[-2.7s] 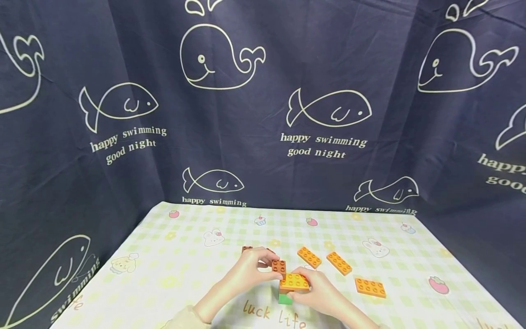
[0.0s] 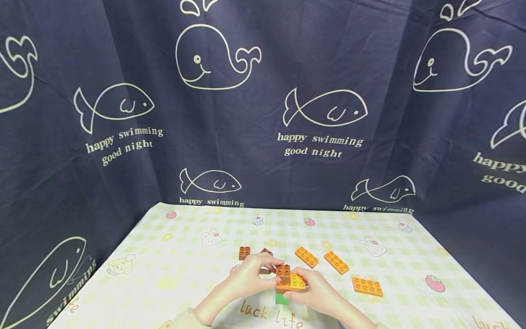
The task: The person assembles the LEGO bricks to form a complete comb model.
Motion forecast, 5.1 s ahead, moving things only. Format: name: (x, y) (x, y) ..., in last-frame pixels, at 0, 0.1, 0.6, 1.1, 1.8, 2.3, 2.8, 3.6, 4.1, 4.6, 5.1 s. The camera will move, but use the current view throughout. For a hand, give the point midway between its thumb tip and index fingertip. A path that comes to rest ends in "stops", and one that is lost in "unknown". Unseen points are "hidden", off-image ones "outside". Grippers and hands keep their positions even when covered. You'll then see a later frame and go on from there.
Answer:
right hand: (288, 287) (288, 287) (289, 288) (291, 288) (292, 290) (292, 290) (292, 290) (292, 291) (292, 286) (305, 283) (322, 277)

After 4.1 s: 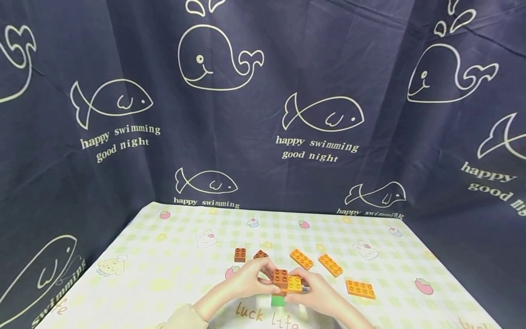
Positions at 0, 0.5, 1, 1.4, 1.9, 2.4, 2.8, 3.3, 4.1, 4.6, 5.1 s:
right hand: (290, 288) (302, 285) (318, 278) (331, 276) (345, 273) (355, 277) (359, 281) (360, 288) (363, 291) (362, 287) (363, 283)

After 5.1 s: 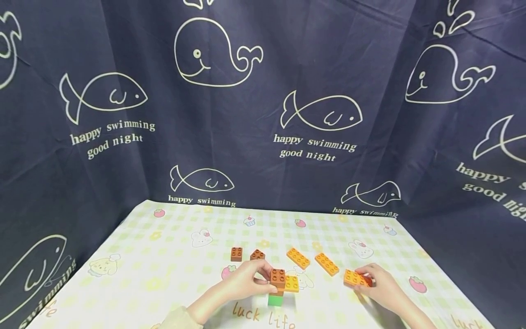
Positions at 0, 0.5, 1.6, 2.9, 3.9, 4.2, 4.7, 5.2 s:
orange 2x4 plate: (358, 279) (352, 274) (340, 265) (316, 264) (295, 269) (291, 272) (288, 273) (287, 275)
right hand: (360, 282) (354, 276) (342, 267) (317, 265) (297, 269) (292, 271) (289, 273) (288, 274)

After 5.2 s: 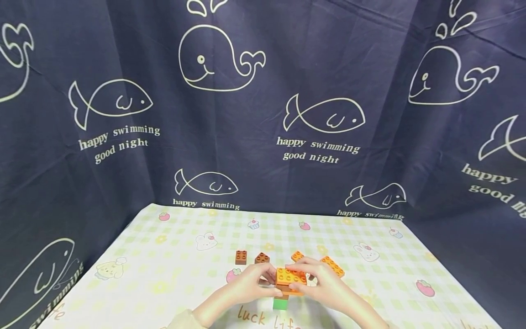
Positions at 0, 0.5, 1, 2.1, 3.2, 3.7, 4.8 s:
right hand: (292, 277) (292, 279) (292, 277) (290, 281) (294, 281) (295, 290) (291, 289)

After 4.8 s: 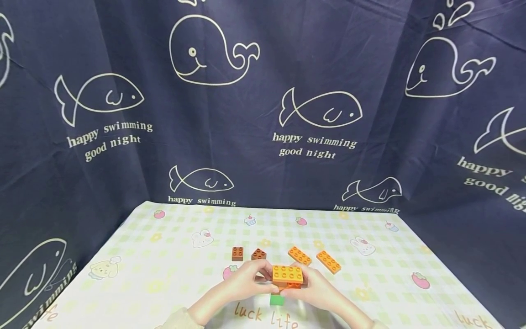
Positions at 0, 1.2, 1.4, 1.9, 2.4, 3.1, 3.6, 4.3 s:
left hand: (282, 284) (282, 284) (281, 282) (276, 278) (273, 266) (274, 252) (271, 254) (266, 257)

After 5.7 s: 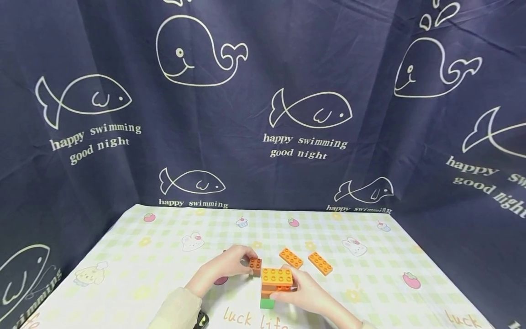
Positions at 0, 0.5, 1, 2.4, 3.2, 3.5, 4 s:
brown 2x2 brick: (256, 266) (256, 254) (255, 249) (263, 255) (267, 265) stops
left hand: (260, 268) (261, 256) (260, 249) (268, 256) (272, 266) (273, 268) (273, 271)

